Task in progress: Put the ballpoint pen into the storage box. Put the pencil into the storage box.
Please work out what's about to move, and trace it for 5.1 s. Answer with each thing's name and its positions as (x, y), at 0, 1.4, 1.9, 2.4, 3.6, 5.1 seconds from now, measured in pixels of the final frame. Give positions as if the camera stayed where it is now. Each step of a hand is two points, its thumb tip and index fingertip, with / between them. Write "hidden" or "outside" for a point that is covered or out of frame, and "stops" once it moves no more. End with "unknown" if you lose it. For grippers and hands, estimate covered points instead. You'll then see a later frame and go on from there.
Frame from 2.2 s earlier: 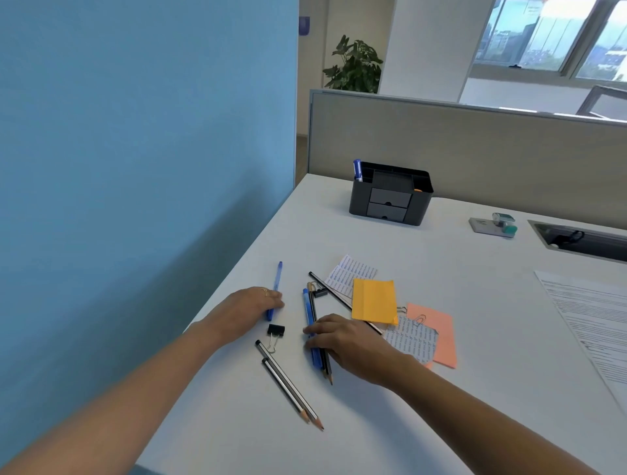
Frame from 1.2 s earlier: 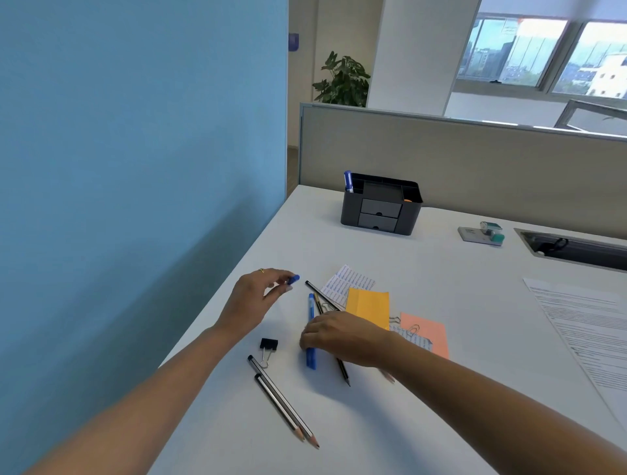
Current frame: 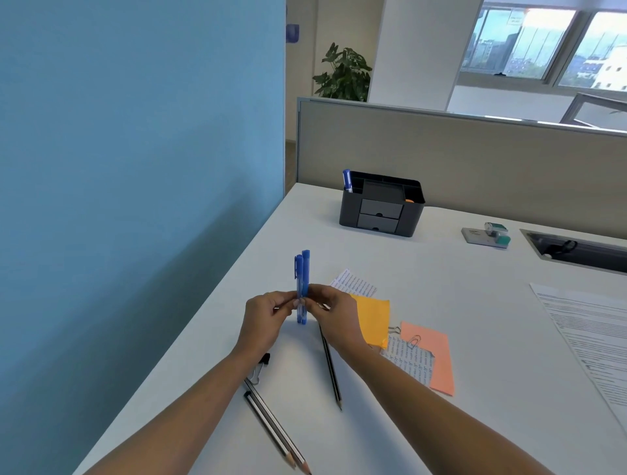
blue ballpoint pen: (299, 288) (367, 155) (347, 173) stops
blue ballpoint pen: (306, 286) (372, 154) (348, 172) stops
long striped pencil: (330, 363) hidden hidden hidden (329, 359) (316, 280)
black striped pencil: hidden hidden hidden hidden (359, 355) (337, 297)
left hand: (296, 301)/(299, 287) (365, 215)/(351, 184) (360, 214)/(351, 183) (358, 216)/(350, 185) (319, 303)/(329, 302) (308, 288)/(310, 287)
right hand: (303, 298)/(299, 287) (367, 158)/(366, 159) (354, 181)/(352, 176) (358, 187)/(354, 178) (339, 320)/(331, 315) (354, 289)/(353, 285)

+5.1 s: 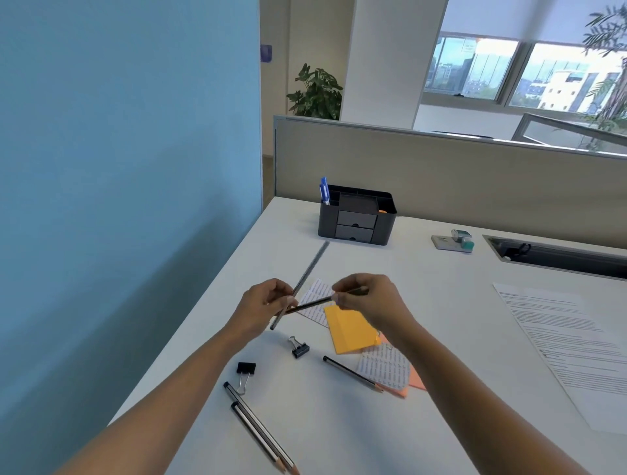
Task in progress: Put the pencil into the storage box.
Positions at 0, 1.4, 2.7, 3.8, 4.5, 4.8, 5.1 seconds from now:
long striped pencil: (300, 285) (317, 282) (339, 204) (330, 183) (322, 181) stops
black striped pencil: (319, 302) (322, 282) (343, 204) (336, 184) stops
left hand: (291, 296)/(293, 295) (321, 303)/(324, 291) (342, 232)/(339, 224) (336, 232)/(324, 206) (340, 241)/(326, 216) (330, 258)/(323, 243) (309, 297)/(308, 286)
right hand: (334, 295)/(333, 291) (315, 264)/(314, 260) (334, 196)/(336, 194) (340, 189)/(345, 189) (343, 194)/(341, 199) (343, 229)/(339, 227) (342, 284)/(335, 279)

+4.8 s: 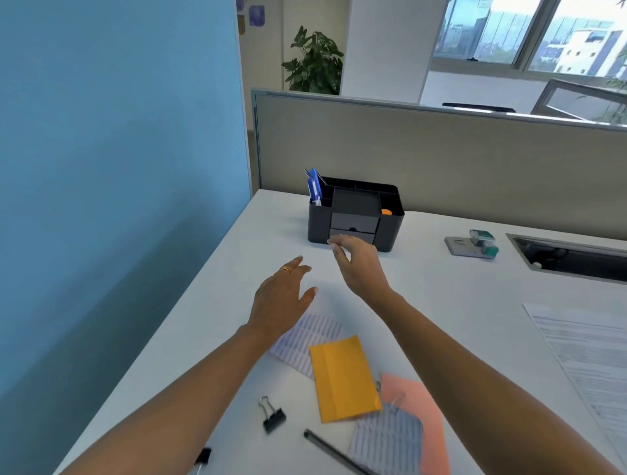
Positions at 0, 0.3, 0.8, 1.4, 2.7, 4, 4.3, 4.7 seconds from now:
short black pencil: (340, 454) (340, 454) (337, 449) (340, 453) (323, 441) (300, 429) (295, 431) (294, 433)
pair of striped pencils: outside outside outside outside (284, 422) (286, 418) (281, 424) (284, 427)
left hand: (318, 282)/(310, 259) (288, 342)/(288, 322) outside/(235, 466) outside (293, 419)/(294, 410) (296, 440)/(301, 428) (295, 437)/(297, 428) (297, 437)/(302, 431)
right hand: (335, 242)/(330, 238) (330, 324)/(322, 315) (334, 445)/(322, 435) (343, 474)/(333, 455) (311, 449)/(312, 431) (289, 448)/(289, 438) (293, 434)/(299, 405) (283, 421)/(284, 405)

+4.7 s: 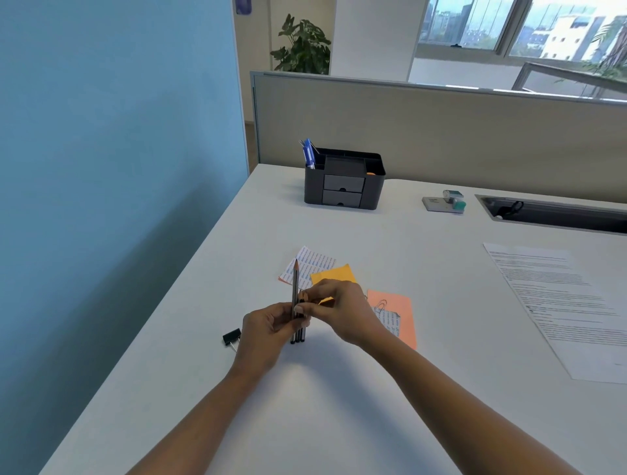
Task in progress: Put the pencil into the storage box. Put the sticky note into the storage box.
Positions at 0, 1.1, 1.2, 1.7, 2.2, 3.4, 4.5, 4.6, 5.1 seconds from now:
short black pencil: (303, 317) (343, 150) (345, 140) (332, 147) hidden hidden hidden hidden hidden
pair of striped pencils: (296, 305) (339, 139) (340, 129) (327, 137) (325, 147) stops
yellow sticky note pad: (334, 280) hidden hidden hidden hidden hidden (336, 296) (337, 297) (338, 290)
left hand: (305, 320)/(309, 310) (338, 157)/(333, 159) (343, 167)/(328, 158) (345, 183)/(325, 160) (347, 205)/(325, 187) (327, 187)/(319, 160) (300, 286)/(298, 274) (300, 288)/(298, 277) (305, 291)/(304, 285)
right hand: (295, 305)/(295, 298) (337, 135)/(339, 134) (339, 125)/(342, 124) (328, 137)/(328, 135) (327, 150)/(327, 154) (357, 184)/(352, 175) (336, 299)/(350, 273) (339, 301)/(352, 274) (354, 285)/(351, 272)

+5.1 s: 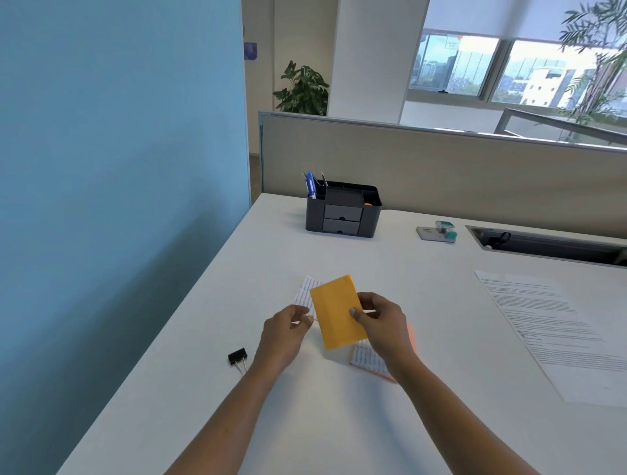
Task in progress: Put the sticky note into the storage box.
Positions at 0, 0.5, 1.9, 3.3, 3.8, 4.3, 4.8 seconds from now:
yellow sticky note pad: (339, 311) (318, 319) (310, 329) (319, 304) (317, 289) (349, 355) (346, 337)
salmon pink sticky note pad: (410, 340) hidden (391, 340) (339, 327) (335, 320) (341, 316) (331, 335)
left hand: (308, 312)/(307, 307) (301, 326)/(303, 323) (296, 335)/(298, 325) (313, 322)/(326, 314) (308, 315)/(321, 308) (322, 317)/(333, 311) (313, 333)/(320, 322)
right hand: (354, 307)/(351, 294) (370, 323)/(367, 321) (392, 330)/(398, 325) (346, 300)/(356, 294) (344, 299)/(345, 293) (352, 291)/(354, 284) (347, 333)/(346, 308)

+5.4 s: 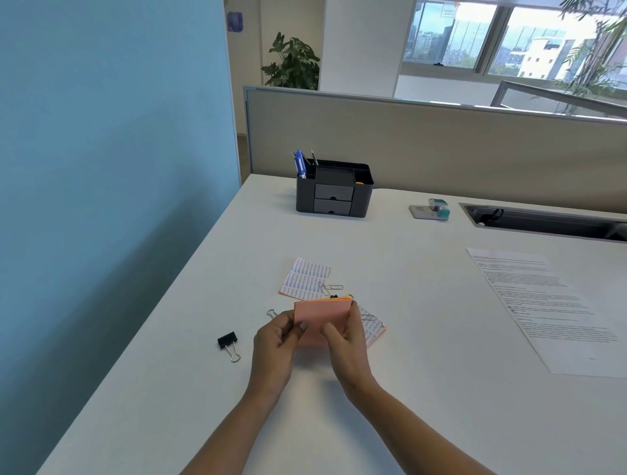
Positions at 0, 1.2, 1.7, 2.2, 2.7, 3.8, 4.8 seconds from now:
salmon pink sticky note pad: (321, 321) (330, 267) (355, 179) (359, 148) (351, 166) stops
left hand: (304, 320)/(315, 311) (314, 264)/(320, 256) (335, 195)/(328, 182) (339, 187)/(329, 168) (338, 186)/(328, 168) (330, 211)/(320, 187) (323, 297)/(309, 284)
right hand: (326, 329)/(323, 302) (350, 248)/(345, 242) (372, 171)/(369, 164) (373, 140)/(371, 136) (364, 162)/(362, 158) (357, 189)/(354, 190) (350, 335)/(379, 310)

